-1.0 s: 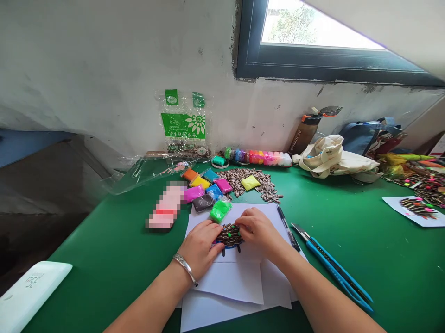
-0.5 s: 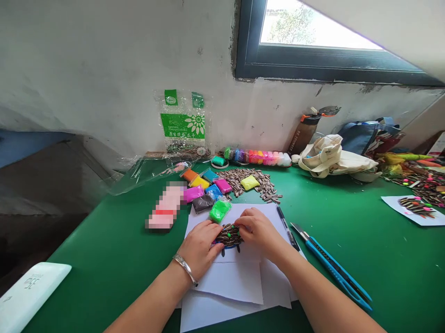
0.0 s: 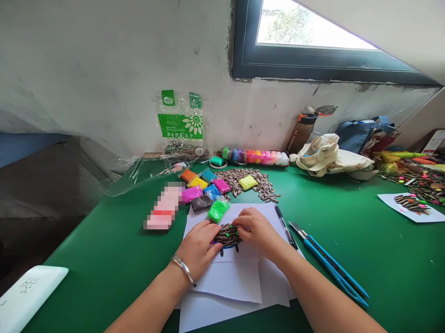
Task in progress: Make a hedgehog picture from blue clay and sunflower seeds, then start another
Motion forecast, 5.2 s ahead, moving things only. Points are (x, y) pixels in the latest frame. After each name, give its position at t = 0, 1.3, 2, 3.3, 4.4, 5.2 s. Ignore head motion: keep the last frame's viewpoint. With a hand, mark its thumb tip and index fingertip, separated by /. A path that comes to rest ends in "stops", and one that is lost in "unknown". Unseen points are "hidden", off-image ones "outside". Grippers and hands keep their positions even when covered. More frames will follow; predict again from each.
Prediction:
right hand: (242, 227)/(231, 228) (249, 234)/(240, 243) (247, 234)/(240, 242) (238, 237)/(227, 243) (232, 233)/(231, 237) (229, 234)/(232, 242)

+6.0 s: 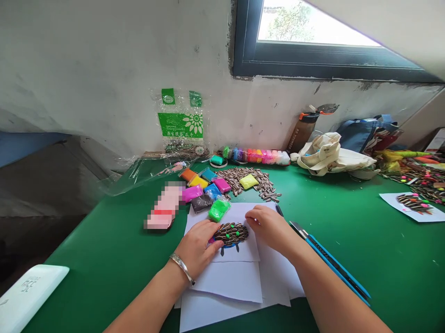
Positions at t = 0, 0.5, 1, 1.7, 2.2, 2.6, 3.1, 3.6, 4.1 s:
left hand: (220, 240)/(223, 227) (217, 236)/(222, 228) (218, 237)/(223, 229) (219, 237)/(223, 230) (219, 238)/(223, 230) (218, 238)/(224, 230) (217, 238)/(223, 229) (208, 227)/(213, 221) (208, 225)/(211, 222)
right hand: (250, 217)/(248, 225) (240, 228)/(238, 234) (238, 230)/(239, 235) (242, 229)/(241, 235) (241, 229)/(242, 237) (242, 234)/(241, 239) (239, 232)/(238, 237) (249, 224)/(244, 229) (251, 215)/(248, 216)

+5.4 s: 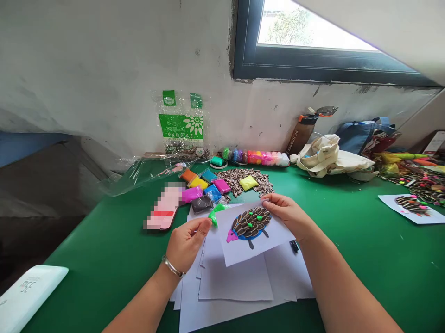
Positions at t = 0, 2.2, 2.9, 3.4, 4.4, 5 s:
hedgehog picture of blue clay and seeds on paper: (250, 226) hidden (127, 207) stops
clear plastic sheet: (142, 173) (142, 173) (124, 155) hidden hidden hidden
stack of small white paper sheets: (234, 274) (234, 274) (234, 274) (234, 274) (229, 269) (229, 254)
right hand: (263, 203)/(261, 202) (240, 212)/(236, 216) (240, 214)/(235, 218) (242, 216)/(237, 218) (251, 226)/(243, 218) (236, 301)/(210, 262)

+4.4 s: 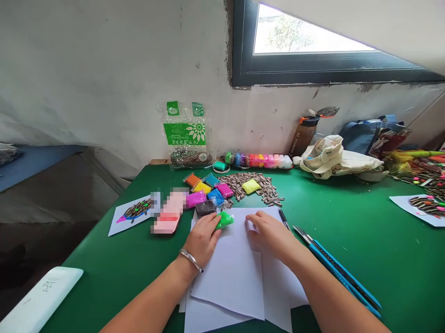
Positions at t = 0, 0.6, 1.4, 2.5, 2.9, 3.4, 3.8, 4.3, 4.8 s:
green clay packet: (224, 220) (218, 214) (218, 214) (217, 211) (217, 212) (218, 213) (221, 216) (228, 223) (218, 214)
stack of small white paper sheets: (230, 271) (230, 259) (237, 249) (242, 257) (242, 257) (241, 254) (243, 252) (244, 254) (242, 257)
left hand: (218, 229)/(222, 217) (214, 222)/(216, 212) (214, 221)/(215, 212) (213, 218)/(213, 210) (214, 219)/(214, 210) (216, 220)/(215, 211) (219, 223)/(217, 212) (222, 231)/(226, 220) (212, 223)/(217, 215)
right hand: (253, 230)/(245, 221) (238, 304)/(213, 265) (229, 234)/(227, 214) (226, 236)/(230, 224) (247, 300)/(219, 248) (233, 290)/(215, 247) (231, 279)/(222, 256) (242, 235)/(240, 239) (239, 226)/(240, 229)

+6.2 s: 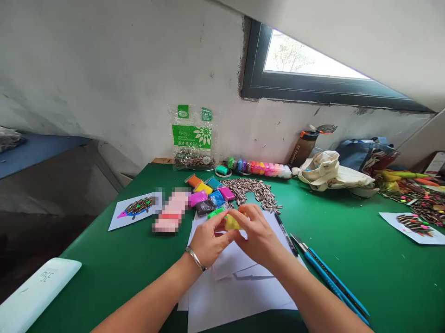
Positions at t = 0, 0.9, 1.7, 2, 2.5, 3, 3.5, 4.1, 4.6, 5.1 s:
pale yellow clay packet: (234, 221) (230, 229) (235, 236) (232, 237) (232, 234) (230, 233) (230, 234) (232, 237) (232, 232) (232, 230)
left hand: (236, 229)/(232, 213) (236, 236)/(231, 217) (245, 248)/(241, 230) (243, 248)/(237, 231) (241, 247)/(238, 222) (238, 246)/(236, 221) (238, 245)/(238, 222) (242, 250)/(241, 224) (242, 252)/(236, 220) (237, 242)/(240, 221)
right hand: (240, 228)/(228, 213) (243, 233)/(246, 236) (243, 231)/(247, 242) (242, 234)/(243, 238) (242, 230)/(244, 238) (241, 232)/(240, 236) (240, 231)/(239, 239) (241, 244)/(240, 241) (239, 229)/(243, 239) (237, 227)/(237, 236)

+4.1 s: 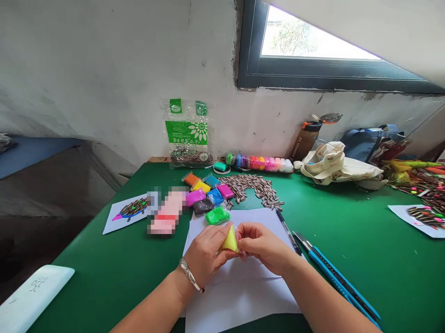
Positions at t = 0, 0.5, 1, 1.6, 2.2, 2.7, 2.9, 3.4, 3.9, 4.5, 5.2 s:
pale yellow clay packet: (229, 240) (230, 233) (229, 232) (229, 231) (229, 233) (229, 231) (228, 231) (228, 228) (232, 233) (223, 235) (223, 234)
left hand: (239, 254)/(239, 226) (239, 256)/(233, 221) (234, 245)/(237, 222) (228, 238)/(233, 221) (235, 246)/(237, 223) (230, 235)/(235, 222) (232, 238)/(235, 223) (229, 235)/(229, 237) (236, 247)/(238, 234) (234, 240)/(229, 230) (229, 232)/(228, 225)
right hand: (238, 248)/(237, 245) (236, 232)/(241, 241) (234, 230)/(234, 239) (233, 232)/(231, 239) (233, 229)/(232, 238) (231, 230)/(233, 234) (231, 229)/(233, 233) (233, 232)/(230, 236) (235, 233)/(236, 243) (236, 233)/(236, 241) (233, 237)/(238, 248)

